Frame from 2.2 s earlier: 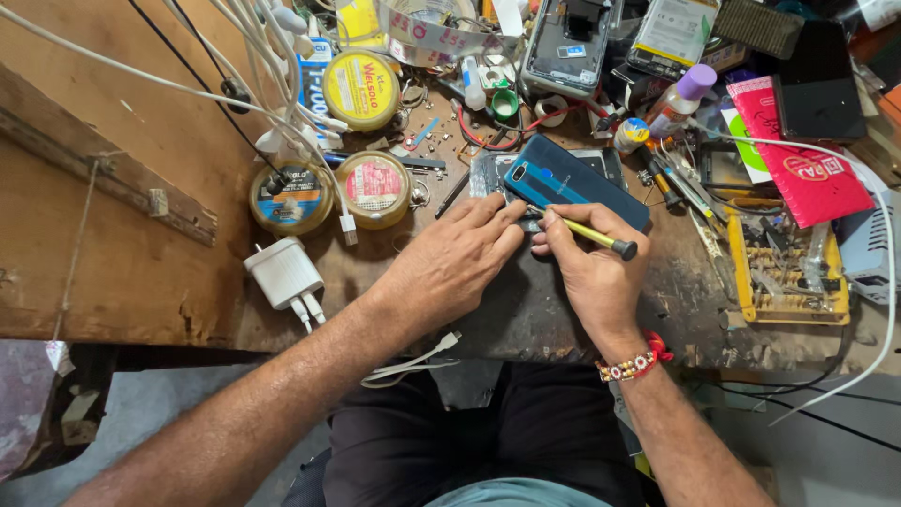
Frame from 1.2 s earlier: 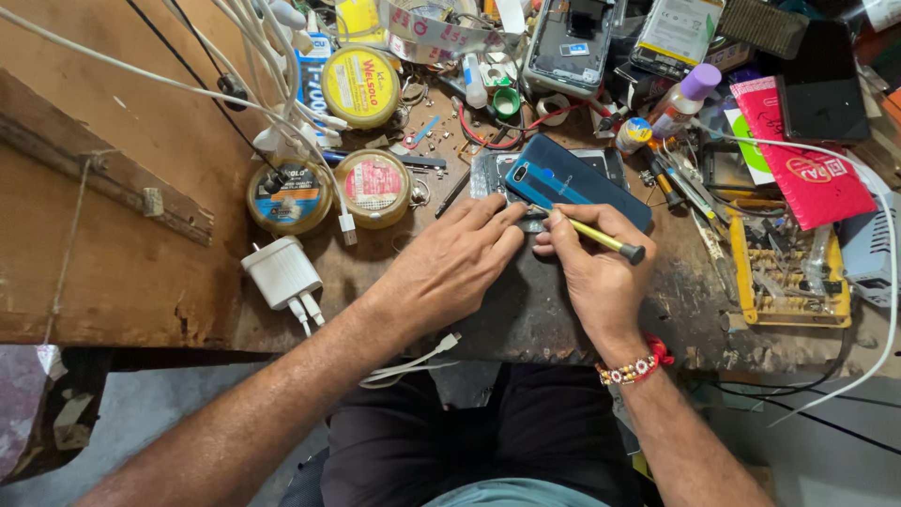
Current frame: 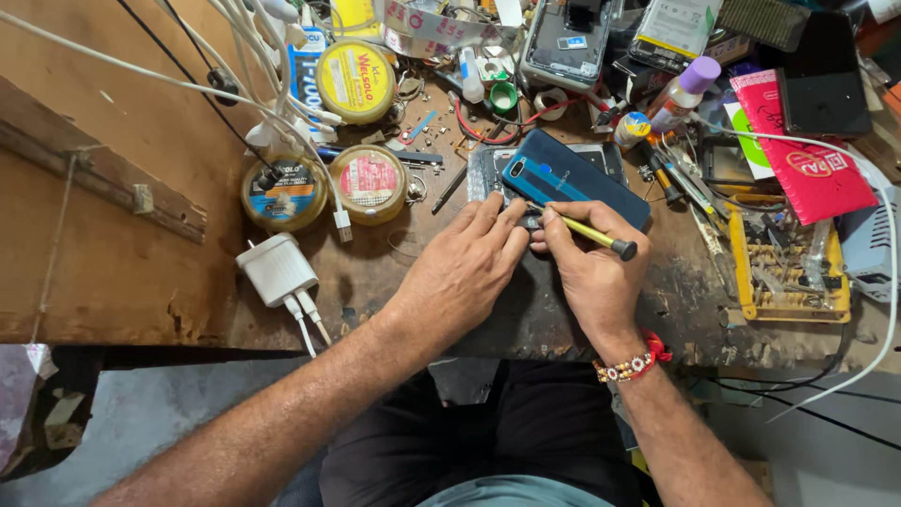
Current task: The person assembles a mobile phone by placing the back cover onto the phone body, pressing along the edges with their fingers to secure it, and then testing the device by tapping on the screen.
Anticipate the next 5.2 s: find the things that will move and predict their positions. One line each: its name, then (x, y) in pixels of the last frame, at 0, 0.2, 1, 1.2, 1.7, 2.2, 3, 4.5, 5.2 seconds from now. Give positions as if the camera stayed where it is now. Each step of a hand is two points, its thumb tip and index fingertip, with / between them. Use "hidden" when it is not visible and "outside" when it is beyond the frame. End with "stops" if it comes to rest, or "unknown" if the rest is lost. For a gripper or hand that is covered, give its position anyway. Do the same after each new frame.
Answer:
yellow precision screwdriver with black cap: (586, 231) (583, 233) (585, 232) (583, 232) (583, 232) (585, 232) (709, 230) hidden hidden
teal phone back cover: (574, 182) (574, 182) (574, 182) (574, 182) (574, 182) (574, 182) (574, 182) (554, 184) (554, 174)
phone body with cracked black screen: (550, 173) (550, 173) (550, 173) (550, 173) (550, 173) (550, 173) (550, 173) (550, 173) (537, 207)
left hand: (499, 266)/(509, 231) (498, 267)/(510, 231) (491, 264)/(509, 230) (489, 262)/(504, 230) (489, 261)/(502, 229) (488, 261)/(502, 230) (491, 250)/(486, 233) (465, 248)/(456, 197) (475, 224)/(466, 168)
right hand: (547, 214)/(547, 210) (546, 216)/(546, 211) (550, 216)/(548, 210) (546, 214)/(546, 210) (546, 214)/(544, 210) (549, 214)/(547, 210) (690, 254)/(713, 250) (575, 232)/(585, 154) (577, 221)/(576, 146)

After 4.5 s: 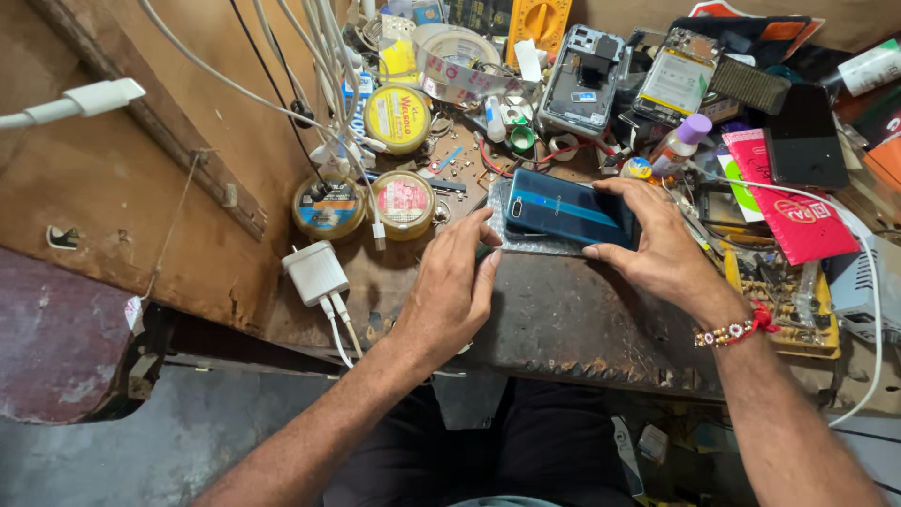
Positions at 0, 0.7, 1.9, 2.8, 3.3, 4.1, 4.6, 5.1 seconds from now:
teal phone back cover: (570, 211) (571, 202) (569, 207) (568, 209) (567, 207) (557, 202) (566, 197) (543, 213)
phone body with cracked black screen: (558, 225) (558, 226) (566, 218) (569, 214) (567, 213) (558, 211) (566, 208) (543, 220)
left hand: (492, 259)/(487, 214) (502, 239)/(498, 190) (521, 239)/(516, 182) (527, 242)/(525, 173) (522, 244)/(522, 166) (501, 210)/(520, 190) (507, 217)/(493, 133) (522, 204)/(522, 206)
right hand: (588, 255)/(598, 187) (590, 245)/(591, 180) (593, 243)/(590, 183) (590, 245)/(576, 192) (582, 247)/(575, 197) (594, 227)/(581, 192) (601, 215)/(587, 192) (577, 252)/(553, 217)

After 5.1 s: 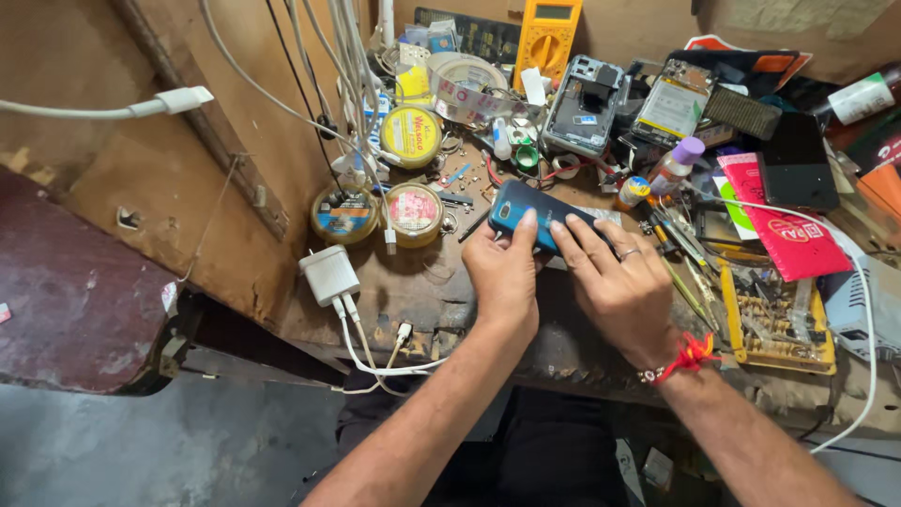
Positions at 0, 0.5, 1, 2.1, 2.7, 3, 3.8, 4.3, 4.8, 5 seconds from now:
teal phone back cover: (549, 221) (550, 238) (555, 230) (555, 238) (554, 238) (554, 238) (548, 237) stops
left hand: (530, 213)/(529, 216) (531, 220)/(531, 220) (482, 199)/(540, 192) (520, 215)/(530, 216) (521, 218)/(528, 214) (496, 219)/(516, 224) (486, 215)/(520, 211) (512, 222)/(528, 224) (528, 225)/(531, 228) (526, 227)/(527, 227)
right hand: (580, 259)/(559, 224) (547, 284)/(575, 218) (554, 260)/(568, 219) (557, 261)/(571, 221) (549, 272)/(570, 225) (547, 272)/(559, 223) (539, 278)/(547, 228) (538, 282)/(541, 233) (539, 284)/(542, 233) (536, 284)/(553, 230)

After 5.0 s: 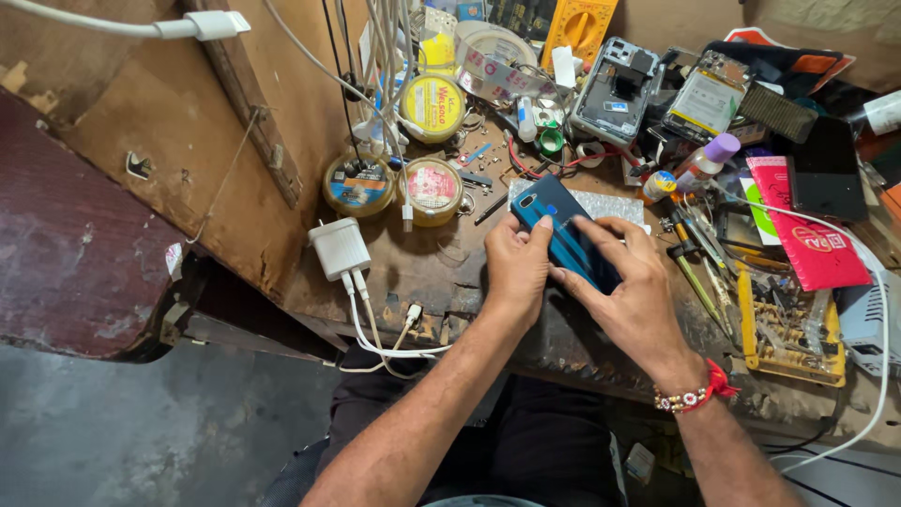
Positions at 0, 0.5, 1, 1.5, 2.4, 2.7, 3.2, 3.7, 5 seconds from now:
teal phone back cover: (566, 235) (570, 236) (577, 241) (584, 236) (591, 245) (599, 251) (604, 248) (598, 225) (562, 214)
phone body with cracked black screen: (566, 235) (570, 236) (577, 241) (584, 236) (591, 245) (599, 251) (604, 248) (598, 225) (559, 216)
left hand: (547, 219)/(548, 218) (561, 224)/(552, 212) (565, 228)/(557, 208) (580, 203)/(578, 196) (564, 192)/(566, 190) (571, 202)/(573, 194) (599, 175)/(606, 173) (518, 106)/(594, 116) (522, 158)/(563, 147)
right hand: (557, 278)/(579, 223) (562, 275)/(602, 218) (602, 238)/(600, 228) (607, 242)/(608, 230) (613, 246)/(613, 234) (618, 231)/(619, 223) (620, 224)/(623, 215) (640, 239)/(621, 242) (556, 247)/(560, 196)

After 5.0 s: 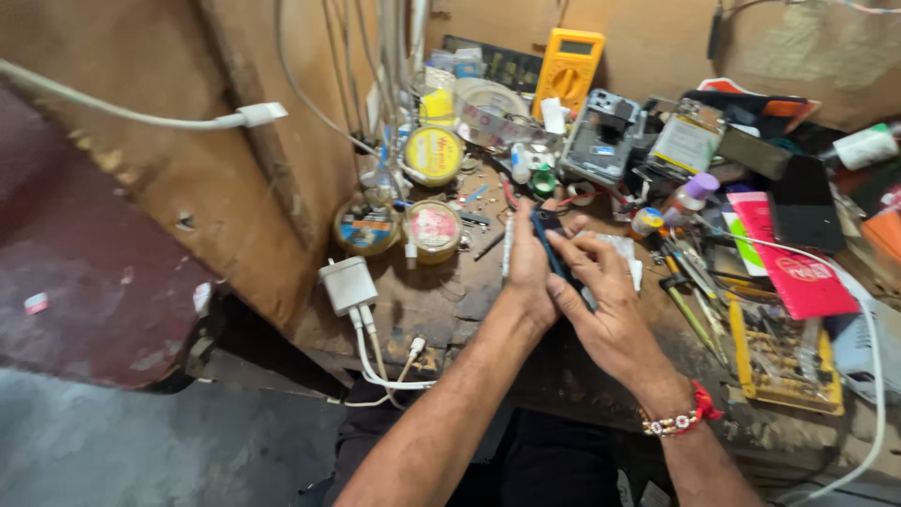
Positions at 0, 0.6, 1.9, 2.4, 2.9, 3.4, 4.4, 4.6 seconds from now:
teal phone back cover: (558, 255) (562, 226) (579, 277) hidden hidden hidden hidden hidden
phone body with cracked black screen: (555, 256) (562, 226) (579, 277) (605, 255) (584, 263) (577, 263) stops
left hand: (519, 202)/(557, 192) (534, 195)/(567, 195) (525, 203)/(557, 196) (543, 196)/(570, 196) (542, 215)/(560, 212) (537, 217)/(551, 196) (532, 213)/(551, 195) (531, 213)/(548, 197)
right hand: (553, 287)/(554, 240) (558, 269)/(552, 234) (574, 328)/(586, 290) (636, 290)/(640, 269) (620, 285)/(630, 258) (620, 260)/(623, 239) (624, 260)/(616, 241) (618, 261)/(613, 242)

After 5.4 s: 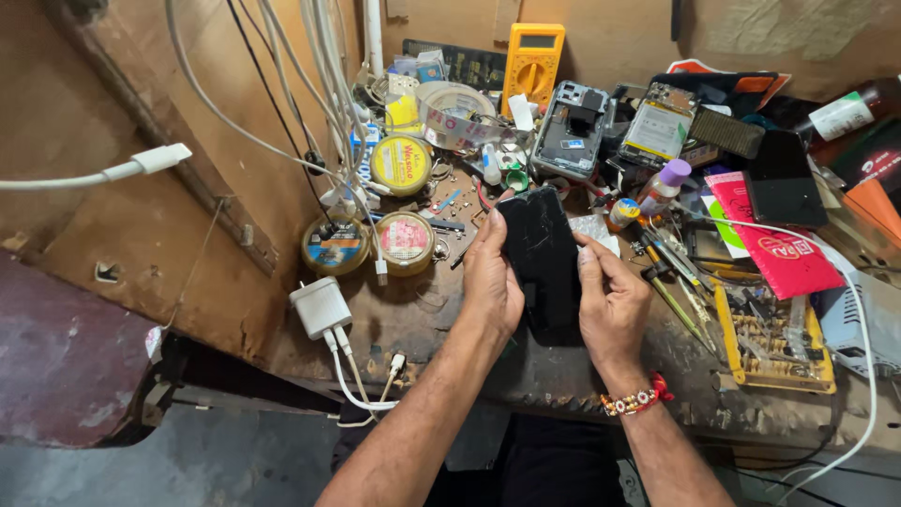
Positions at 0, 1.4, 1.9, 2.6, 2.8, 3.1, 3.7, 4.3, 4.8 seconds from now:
phone body with cracked black screen: (543, 259) (538, 264) (536, 265) (537, 265) (537, 264) (540, 258) (542, 240) (532, 243) (529, 242)
left hand: (495, 211)/(512, 193) (489, 220)/(509, 201) (487, 221)/(506, 204) (487, 221)/(506, 203) (487, 220)/(506, 203) (487, 217)/(506, 198) (467, 192)/(543, 185) (467, 192)/(558, 204) (464, 194)/(554, 202)
right hand: (585, 253)/(578, 234) (582, 261)/(574, 243) (580, 262)/(573, 242) (580, 263)/(573, 242) (578, 263)/(574, 241) (596, 264)/(592, 237) (589, 265)/(573, 240) (579, 268)/(561, 249) (576, 263)/(556, 250)

